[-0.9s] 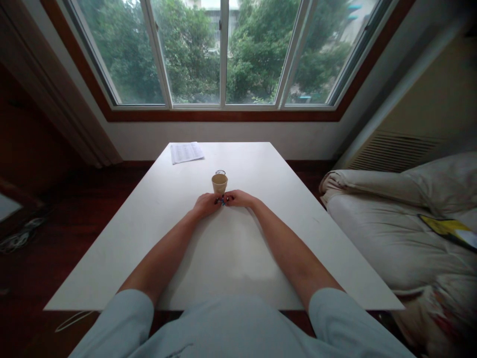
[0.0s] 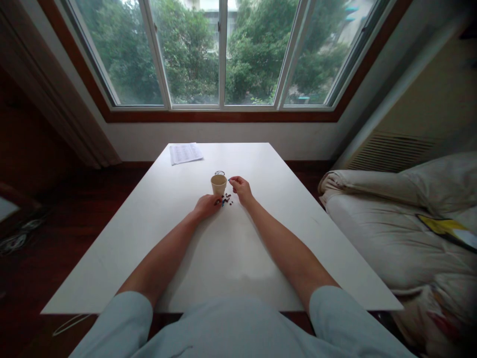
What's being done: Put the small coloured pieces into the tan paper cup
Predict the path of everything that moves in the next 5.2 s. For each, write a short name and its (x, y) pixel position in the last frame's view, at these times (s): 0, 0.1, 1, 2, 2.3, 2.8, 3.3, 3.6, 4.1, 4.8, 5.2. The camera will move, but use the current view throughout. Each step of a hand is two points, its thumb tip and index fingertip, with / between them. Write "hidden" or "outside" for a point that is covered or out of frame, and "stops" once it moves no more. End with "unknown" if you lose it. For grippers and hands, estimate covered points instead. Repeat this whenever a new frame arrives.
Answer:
small light blue piece: (223, 204) (223, 204) (223, 204) (223, 204) (223, 204) (223, 204) (223, 204) (223, 204) (222, 201) (222, 199) (219, 192)
left hand: (221, 203)/(221, 204) (221, 204)/(221, 204) (214, 184)/(214, 185) (220, 202)/(218, 204) (221, 206)/(224, 204) (220, 203)/(221, 203) (220, 202)/(221, 203) (222, 204)/(220, 204) (223, 205)/(222, 204) (223, 204)/(223, 202) (222, 190)/(221, 188)
right hand: (231, 181)/(232, 181) (231, 179)/(231, 179) (235, 182)/(235, 184) (225, 200)/(223, 200) (227, 198)/(223, 198) (227, 201)/(223, 198) (226, 201)/(224, 199) (226, 202)/(224, 199) (227, 199)/(225, 196) stops

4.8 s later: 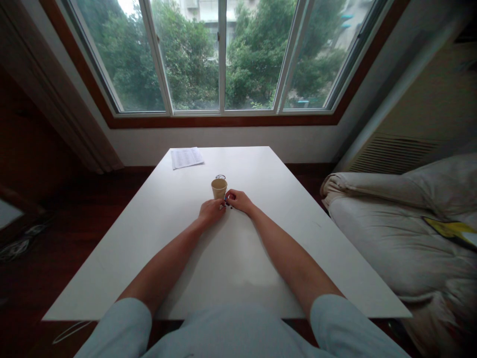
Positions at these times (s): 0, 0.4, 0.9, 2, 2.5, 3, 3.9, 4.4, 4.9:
small light blue piece: (223, 204) (220, 196) (215, 186) hidden hidden hidden hidden hidden hidden
left hand: (225, 208)/(224, 206) (223, 194)/(222, 192) (216, 188)/(216, 187) (208, 199)/(208, 199) (210, 200)/(210, 200) (211, 204)/(212, 202) (212, 204)/(216, 202) (211, 204)/(213, 203) (210, 216)/(208, 212)
right hand: (228, 201)/(227, 199) (228, 200)/(227, 199) (228, 201)/(227, 199) (226, 187)/(225, 183) (225, 189)/(224, 185) (234, 194)/(231, 193) (228, 204)/(223, 205) (235, 202)/(231, 202) (233, 208)/(232, 204)

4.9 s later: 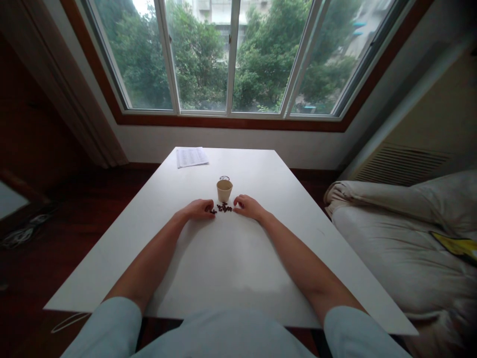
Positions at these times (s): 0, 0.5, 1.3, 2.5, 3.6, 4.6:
left hand: (213, 216)/(211, 212) (216, 210)/(217, 209) (213, 207)/(217, 205) (212, 204)/(217, 203) (213, 200)/(215, 199) (215, 194)/(215, 196)
right hand: (236, 210)/(235, 206) (235, 205)/(230, 205) (233, 207)/(230, 205) (240, 181)/(239, 180) (239, 189)/(235, 188) (236, 189)/(234, 184)

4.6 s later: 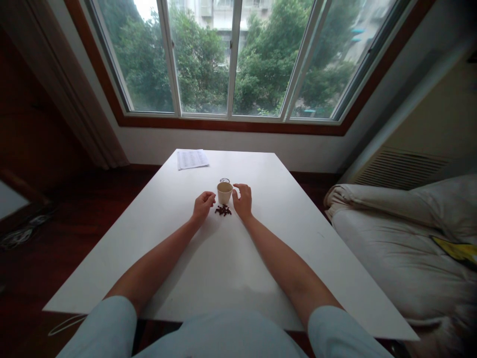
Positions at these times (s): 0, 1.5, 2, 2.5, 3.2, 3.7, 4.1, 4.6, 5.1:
left hand: (215, 196)/(215, 197) (215, 211)/(215, 210) (214, 210)/(215, 210) (213, 208)/(215, 208) (214, 201)/(214, 200) (214, 199)/(216, 199) (215, 201)/(221, 194) (221, 202)/(225, 187) (216, 201)/(220, 188)
right hand: (236, 191)/(234, 186) (233, 205)/(231, 205) (231, 208)/(230, 207) (232, 207)/(229, 206) (234, 202)/(232, 202) (234, 200)/(233, 198) stops

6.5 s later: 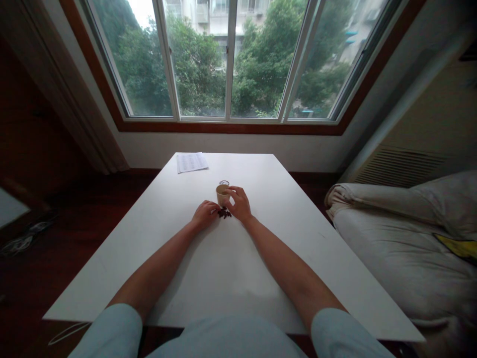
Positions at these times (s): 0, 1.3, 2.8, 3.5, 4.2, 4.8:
left hand: (217, 211)/(222, 211) (219, 212)/(225, 211) (220, 206)/(224, 193) (214, 211)/(218, 210) stops
right hand: (227, 199)/(225, 192) (240, 192)/(238, 193) (239, 193)/(236, 194) (229, 203)/(227, 206) (233, 205)/(229, 208) (233, 208)/(231, 207)

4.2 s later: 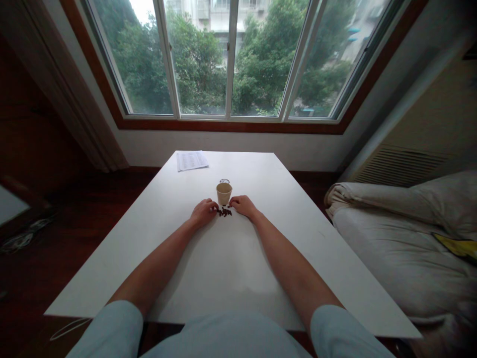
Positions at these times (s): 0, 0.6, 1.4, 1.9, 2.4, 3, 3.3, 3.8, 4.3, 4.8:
left hand: (214, 211)/(219, 210) (214, 211)/(218, 210) (214, 209)/(217, 207) (213, 209)/(215, 208) (213, 206)/(217, 207) (213, 206)/(219, 206) (215, 202)/(219, 191) (219, 205)/(223, 189) (213, 202)/(217, 195) (217, 210)/(220, 211)
right hand: (234, 204)/(230, 206) (233, 206)/(231, 205) (239, 193)/(237, 192) (235, 191)/(233, 182) (224, 199)/(221, 188) (234, 192)/(232, 186) (241, 189)/(238, 188) (238, 190)/(235, 193) (227, 204)/(228, 205) (223, 212)/(225, 209)

